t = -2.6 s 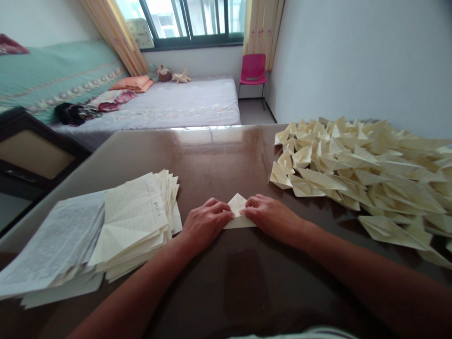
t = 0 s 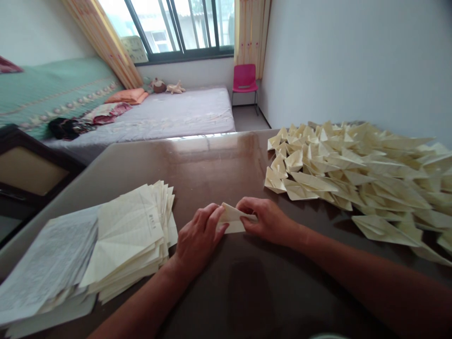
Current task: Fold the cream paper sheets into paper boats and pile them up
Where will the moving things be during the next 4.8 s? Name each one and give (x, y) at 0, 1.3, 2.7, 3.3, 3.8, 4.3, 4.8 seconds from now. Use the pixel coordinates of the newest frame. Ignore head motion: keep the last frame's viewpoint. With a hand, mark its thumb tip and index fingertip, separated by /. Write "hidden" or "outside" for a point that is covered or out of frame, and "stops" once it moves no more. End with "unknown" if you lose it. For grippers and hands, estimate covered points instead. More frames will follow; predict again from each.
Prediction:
folded cream paper: (232, 218) (235, 211) (239, 205) stops
left hand: (223, 224)/(223, 211) (225, 227)/(226, 226) (242, 230)/(246, 213) (241, 230)/(245, 214) (242, 225)/(246, 212) (243, 216)/(246, 211) (240, 216)/(243, 212)
right hand: (245, 220)/(240, 218) (251, 215)/(247, 218) (255, 202)/(256, 202) (269, 218)/(259, 212) (259, 210)/(260, 209) (259, 215)/(260, 203) (256, 214)/(259, 209)

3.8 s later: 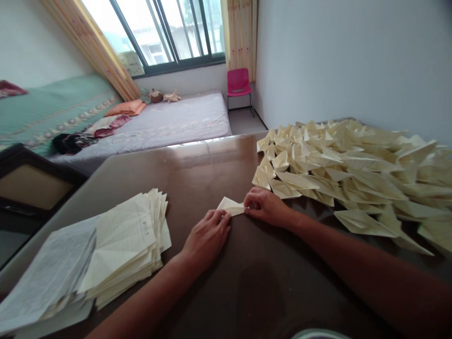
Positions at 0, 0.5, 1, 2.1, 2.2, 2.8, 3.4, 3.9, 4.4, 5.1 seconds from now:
left hand: (229, 228)/(233, 215) (231, 219)/(235, 214) (229, 219)/(232, 215) (231, 213)/(236, 202) (231, 213)/(236, 203) (234, 216)/(230, 204) (234, 216)/(229, 211) (231, 215)/(233, 210) (214, 207)/(213, 204) (216, 205)/(217, 202)
right hand: (246, 212)/(247, 211) (247, 217)/(248, 205) (243, 216)/(247, 211) (241, 208)/(243, 204) (241, 208)/(243, 205) (241, 208)/(243, 206) (241, 212)/(238, 212) (245, 205)/(244, 208) (247, 208)/(248, 207) (245, 210)/(243, 213)

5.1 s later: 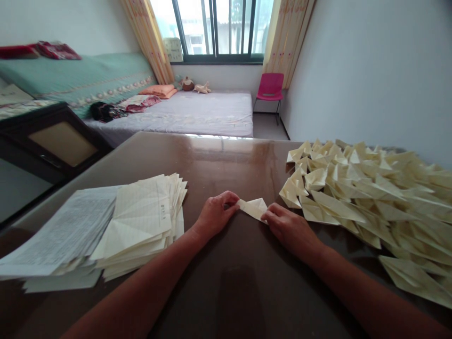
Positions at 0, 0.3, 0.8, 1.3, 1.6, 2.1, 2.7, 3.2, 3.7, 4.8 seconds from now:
left hand: (238, 207)/(239, 203) (238, 210)/(240, 210) (240, 210)/(241, 214) (240, 204)/(240, 205) (241, 203)/(243, 205) (242, 210)/(241, 211) (244, 214)/(243, 208) (240, 208)/(242, 209) (243, 205)/(244, 209) (245, 207)/(238, 221)
right hand: (268, 221)/(265, 223) (268, 221)/(264, 222) (268, 221)/(266, 222) (269, 220)/(265, 221) (269, 220)/(264, 222) (267, 220)/(265, 221) (263, 216)/(262, 197) (263, 221)/(263, 222) (265, 216)/(263, 216) (268, 219)/(265, 220)

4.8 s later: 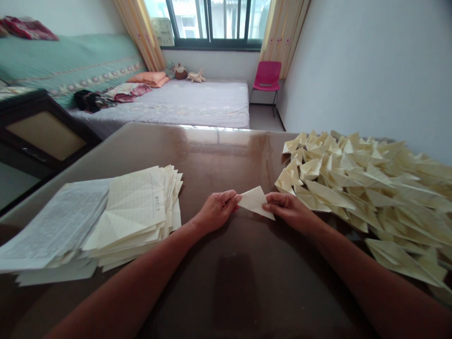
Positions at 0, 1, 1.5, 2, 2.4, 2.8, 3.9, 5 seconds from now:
folded cream paper: (255, 201) (252, 214) (254, 217) (251, 215) stops
left hand: (241, 197)/(234, 211) (255, 214)/(247, 212) (248, 212)/(249, 207) (239, 212)/(246, 207) (240, 219)/(245, 218) (244, 224)/(241, 224) (241, 225)/(240, 226) (241, 211)/(232, 214)
right hand: (263, 208)/(260, 209) (252, 221)/(246, 199) (254, 214)/(247, 191) (262, 213)/(253, 205) (264, 216)/(254, 215) (268, 221)/(254, 217) (262, 236)/(257, 229) (252, 206)/(257, 209)

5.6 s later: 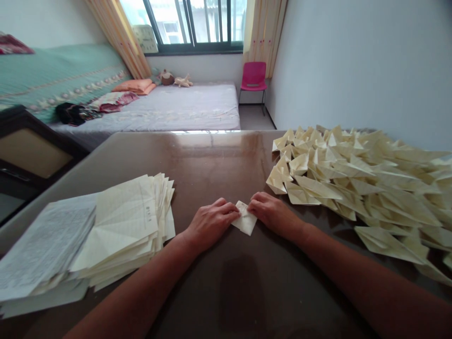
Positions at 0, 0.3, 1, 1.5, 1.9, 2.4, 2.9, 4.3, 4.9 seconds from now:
folded cream paper: (244, 218) (243, 217) (244, 219) (243, 225) (245, 205) (242, 209) (244, 217) (240, 208) (240, 207)
left hand: (235, 220)/(240, 217) (227, 220)/(234, 224) (234, 221)/(230, 223) (236, 219)/(239, 196) (240, 213)/(237, 209) (238, 217)/(244, 213) (237, 224)/(242, 219) (233, 207)/(226, 211) (234, 209)/(234, 207)
right hand: (249, 210)/(250, 214) (263, 218)/(255, 217) (250, 216)/(254, 212) (251, 222)/(252, 221) (248, 214)/(249, 196) (251, 212)/(249, 211) (251, 215)/(246, 213) (248, 207)/(253, 211) (247, 209)/(243, 204)

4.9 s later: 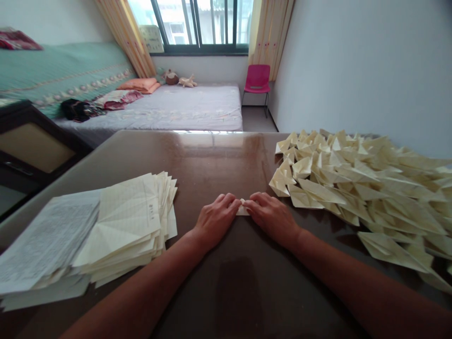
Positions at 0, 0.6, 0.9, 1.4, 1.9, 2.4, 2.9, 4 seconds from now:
left hand: (237, 210)/(237, 207) (232, 222)/(234, 217) (231, 222)/(232, 217) (229, 221)/(232, 218) (229, 222)/(231, 220) (234, 217)/(232, 206) (234, 215)/(236, 216) (246, 210)/(249, 194)
right hand: (250, 210)/(246, 205) (264, 223)/(253, 209) (264, 223)/(252, 210) (264, 224)/(253, 210) (265, 225)/(253, 210) (252, 215)/(249, 204) (255, 214)/(251, 202) (246, 219)/(239, 201)

